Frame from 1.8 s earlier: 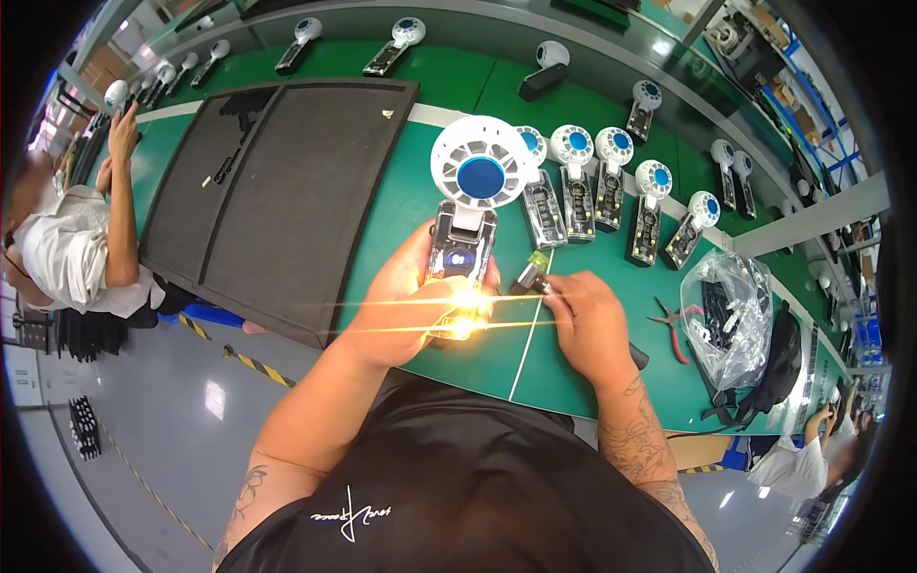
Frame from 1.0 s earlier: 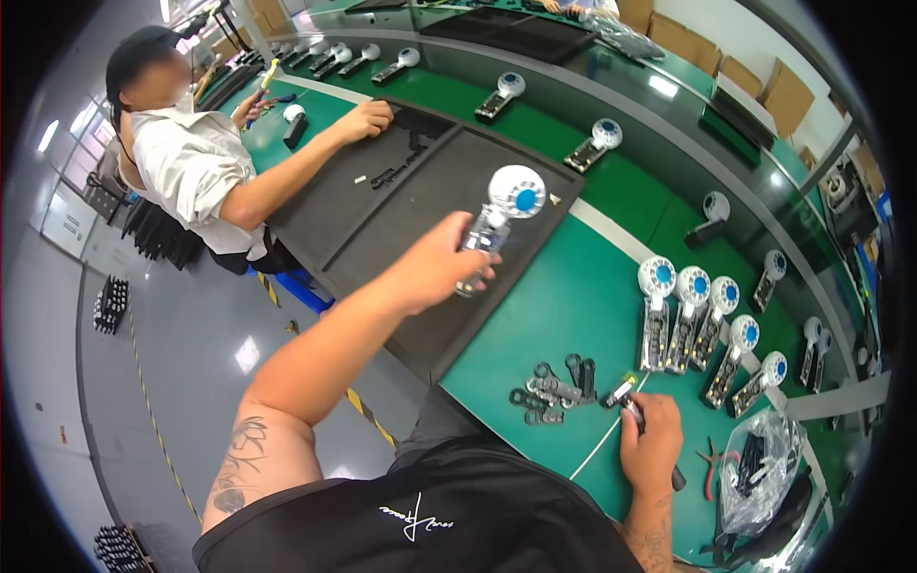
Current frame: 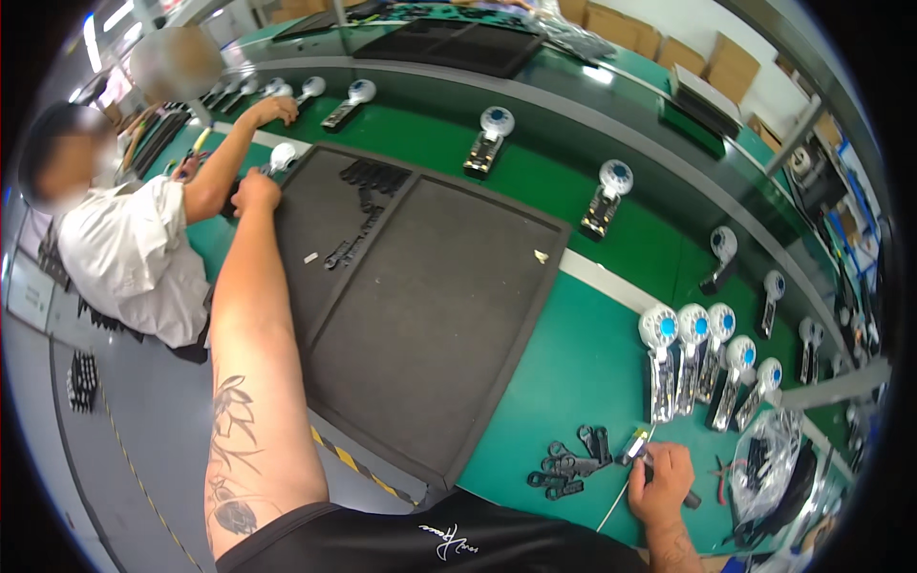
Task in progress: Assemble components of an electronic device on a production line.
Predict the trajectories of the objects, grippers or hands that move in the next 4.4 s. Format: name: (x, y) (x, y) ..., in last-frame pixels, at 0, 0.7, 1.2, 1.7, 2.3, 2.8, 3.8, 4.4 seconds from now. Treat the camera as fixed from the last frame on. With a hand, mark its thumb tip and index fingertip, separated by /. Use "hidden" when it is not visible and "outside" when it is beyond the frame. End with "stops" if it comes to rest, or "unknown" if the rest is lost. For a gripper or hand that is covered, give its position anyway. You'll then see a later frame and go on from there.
white-headed handheld fan: (269, 169) (242, 185) stops
left hand: (261, 180)/(260, 176) (571, 187)/(580, 162) (720, 292)/(708, 275) (700, 265)/(689, 247) (618, 524)/(616, 523) (617, 515)/(616, 515) (616, 533)/(620, 529) (506, 537)/(509, 501)
right hand: (641, 467)/(647, 450) (633, 453)/(641, 442) (618, 449)/(629, 441) (619, 458)/(624, 449) (847, 392)/(844, 384) (815, 318)/(813, 308) (803, 462)/(812, 441) (635, 526)/(641, 507)

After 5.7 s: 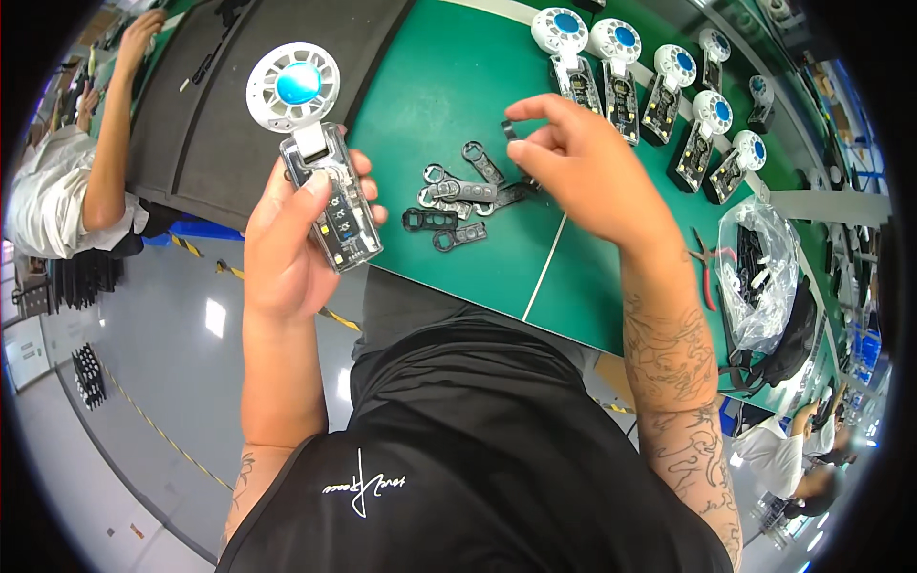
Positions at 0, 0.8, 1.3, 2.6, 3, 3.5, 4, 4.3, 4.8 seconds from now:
white-headed handheld fan: (314, 155) (580, 131) (585, 129) (572, 141) (556, 128) (579, 124) (613, 73) (637, 43) outside
small yellow-tipped mallet: (614, 229) (614, 229) (610, 225) (681, 239) (632, 230) (645, 233) (652, 235) (660, 233) (654, 226)
black plastic button cover: (512, 133) (541, 188) (518, 187) (511, 182) (481, 184) (472, 150) (474, 93) (517, 96) hidden
left hand: (328, 188)/(330, 132) (534, 233)/(535, 147) (526, 237)/(540, 148) (525, 205)/(531, 144) (483, 177)/(503, 154) (478, 171)/(496, 136) (481, 100)/(497, 83) (525, 103)/(534, 81) (638, 16)/(608, 18)
right hand: (519, 168)/(526, 138) (536, 216)/(553, 167) (595, 219)/(599, 192) (635, 237)/(633, 181) (600, 237)/(589, 208) (588, 221)/(583, 195) (577, 226)/(570, 200) (590, 244)/(586, 211) (590, 238)/(587, 209)

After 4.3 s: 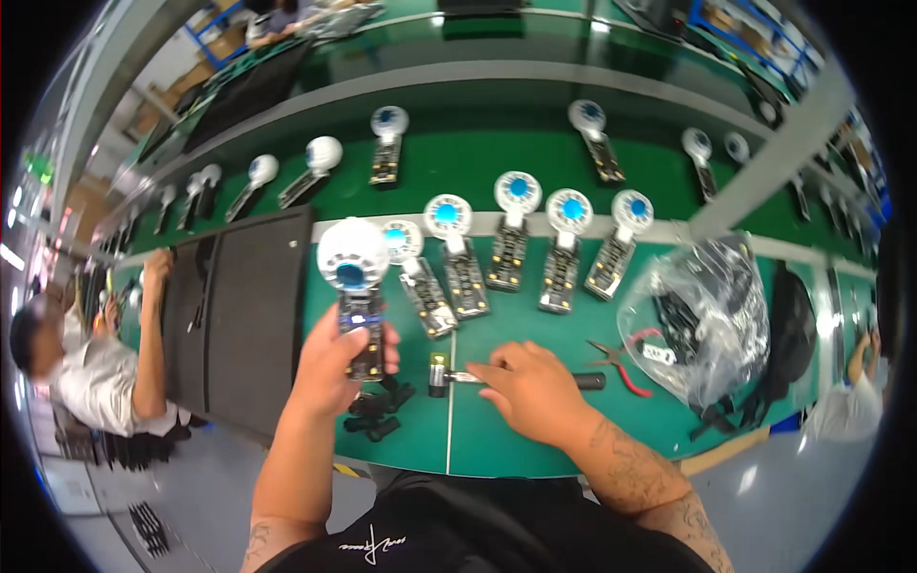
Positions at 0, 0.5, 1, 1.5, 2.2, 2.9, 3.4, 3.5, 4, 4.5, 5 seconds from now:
white-headed handheld fan: (358, 297) (393, 142) (514, 316) stops
white-headed handheld fan: (387, 143) (387, 143) (351, 161) (267, 371) (347, 356) (361, 360) (366, 361) (368, 359) (380, 366) (370, 356) (371, 348)
small yellow-tipped mallet: (513, 378) (499, 378) (489, 380) (480, 410) stops
black plastic button cover: hidden hidden hidden (412, 393) (418, 408) (389, 413) (402, 403) (401, 395) (405, 396) (394, 387) (391, 378)
left hand: (364, 336)/(377, 304) (448, 170)/(438, 181) (363, 173)/(369, 170) (299, 401)/(293, 358) (389, 399)/(365, 347) (387, 424)/(376, 350) (392, 429)/(381, 353) (397, 425)/(378, 349) (402, 429)/(376, 355) (397, 422)/(374, 350) (395, 416)/(393, 349)
right hand: (491, 394)/(474, 370) (490, 388)/(477, 367) (495, 386)/(480, 362) (430, 391)/(416, 378) (425, 422)/(422, 403) (405, 430)/(385, 394) (406, 428)/(392, 388) (404, 418)/(399, 378) (409, 421)/(411, 388) (405, 412)/(412, 399) (425, 388)/(430, 375)

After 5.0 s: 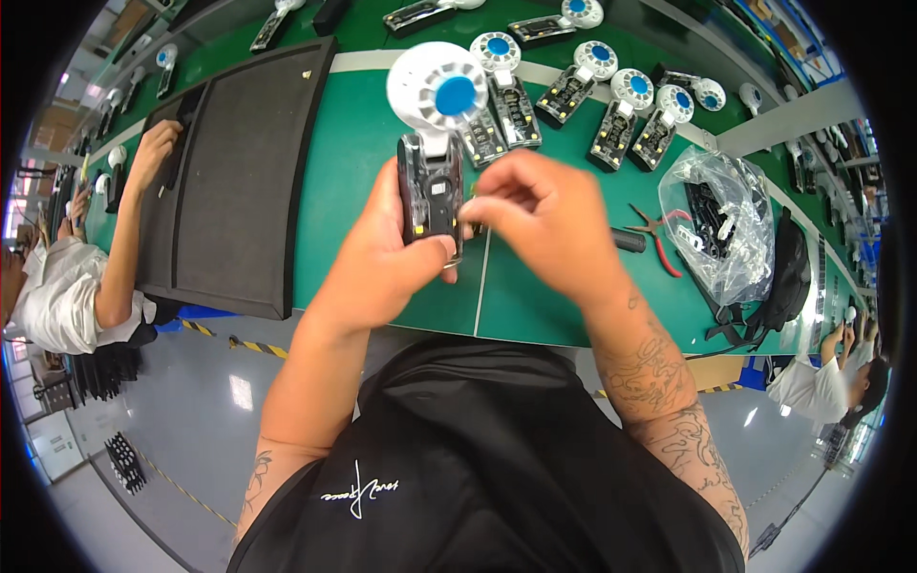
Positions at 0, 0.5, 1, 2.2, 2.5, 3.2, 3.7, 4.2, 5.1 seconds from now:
white-headed handheld fan: (434, 150) (392, 161) (420, 151) (406, 159) (421, 146) (434, 65) outside outside (370, 14)
white-headed handheld fan: (277, 21) (277, 21) (277, 21) (277, 21) (277, 21) (277, 21) (277, 21) (277, 21) outside
small yellow-tipped mallet: (616, 236) (566, 217) (662, 263) (574, 218) (572, 227) (574, 229) (569, 234) (566, 237) (567, 243)
black plastic button cover: (440, 201) (407, 200) (430, 194) (415, 202) (421, 186) (423, 104) (362, 39) hidden hidden
left hand: (442, 247)/(444, 170) (418, 241)/(420, 179) (441, 237)/(439, 171) (416, 194)/(427, 159) (427, 195)/(439, 150) (433, 113)/(463, 82) (370, 40)/(376, 19) (374, 6)/(369, 8) (480, 23)/(455, 14)
right hand: (477, 219)/(485, 205) (553, 221)/(541, 200) (501, 225)/(481, 177) (555, 210)/(546, 183) (543, 218)/(537, 195) (531, 228)/(525, 200) (527, 239)/(522, 205) stops

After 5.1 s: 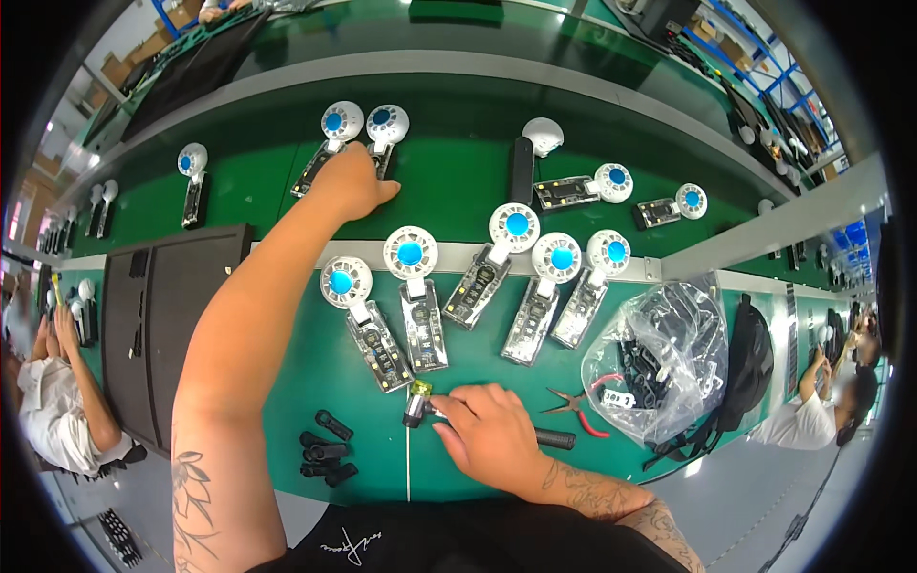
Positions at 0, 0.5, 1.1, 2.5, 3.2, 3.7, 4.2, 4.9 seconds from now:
white-headed handheld fan: (381, 143) (229, 293) (240, 409) (331, 394) (406, 417) (374, 413) (369, 394) (343, 414)
small yellow-tipped mallet: (487, 423) (495, 399) (495, 399) (495, 399) (495, 399) (495, 399) (491, 403) (494, 440)
black plastic button cover: hidden (338, 470) (367, 476) (416, 537) (420, 536) (402, 493) (377, 465) (353, 475)
left hand: (391, 176)/(366, 164) (210, 379)/(223, 339) (273, 484)/(244, 429) (346, 505)/(338, 422) (415, 530)/(380, 455) (401, 509)/(367, 434) (388, 484)/(371, 410) (372, 490)/(354, 414)
right hand: (444, 427)/(438, 400) (420, 454)/(404, 445) (392, 465)/(381, 458) (437, 526)/(404, 472) (435, 530)/(427, 476) (406, 497)/(406, 447) (441, 434)/(428, 411) (439, 482)/(406, 464)

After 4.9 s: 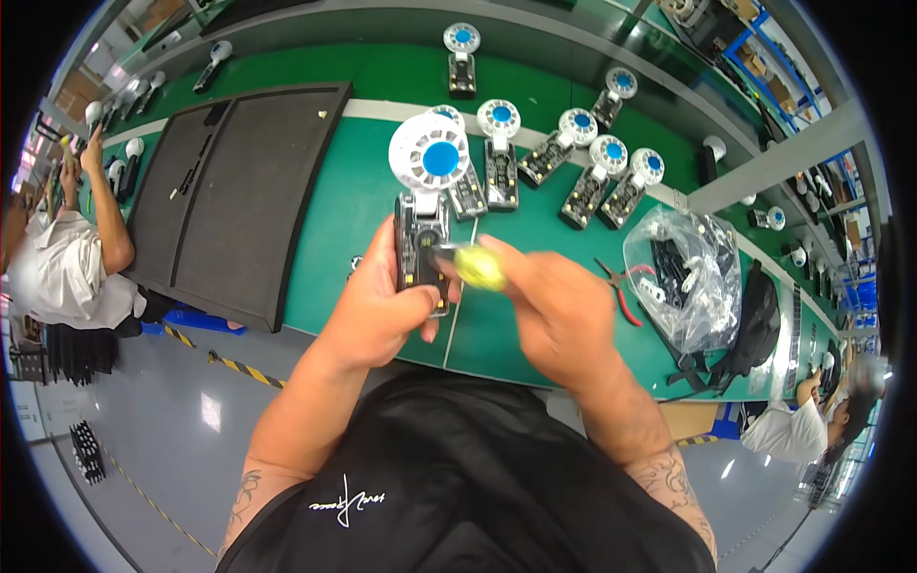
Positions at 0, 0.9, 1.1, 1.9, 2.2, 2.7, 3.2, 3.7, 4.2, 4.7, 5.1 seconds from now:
white-headed handheld fan: (426, 208) (431, 235) (404, 236) (496, 170) (505, 108) (464, 27) (448, 46) stops
white-headed handheld fan: (460, 169) (460, 169) (460, 169) (460, 169) (460, 169) (460, 169) (453, 141) (269, 200) (310, 174) (387, 202) (402, 212)
small yellow-tipped mallet: (545, 294) (519, 290) (543, 267) (550, 277) (558, 274) (554, 266) (534, 264) (554, 294) stops
black plastic button cover: (427, 255) (429, 265) (411, 265) (404, 222) (398, 152) hidden hidden hidden hidden hidden hidden
black plastic button cover: (393, 248) (393, 248) (393, 248) (393, 248) (393, 248) (393, 248) (393, 248) (388, 236) (427, 211) (444, 284) (454, 266)
left hand: (434, 290)/(436, 211) (415, 320)/(426, 225) (418, 289)/(429, 222) (406, 236)/(427, 186) (404, 160)/(426, 120) (416, 35)/(406, 38) (438, 169)/(424, 123) (313, 236)/(304, 196) (378, 222)/(361, 189) (430, 262)/(421, 203) (418, 288)/(422, 212)
right hand: (502, 297)/(485, 249) (500, 291)/(477, 249) (514, 274)/(496, 238) (497, 281)/(490, 261) (494, 285)/(487, 262) (494, 294)/(488, 265) (493, 278)/(487, 256) (397, 241)/(411, 232) (439, 230)/(448, 217) (460, 272)/(460, 261) (461, 280)/(461, 238)

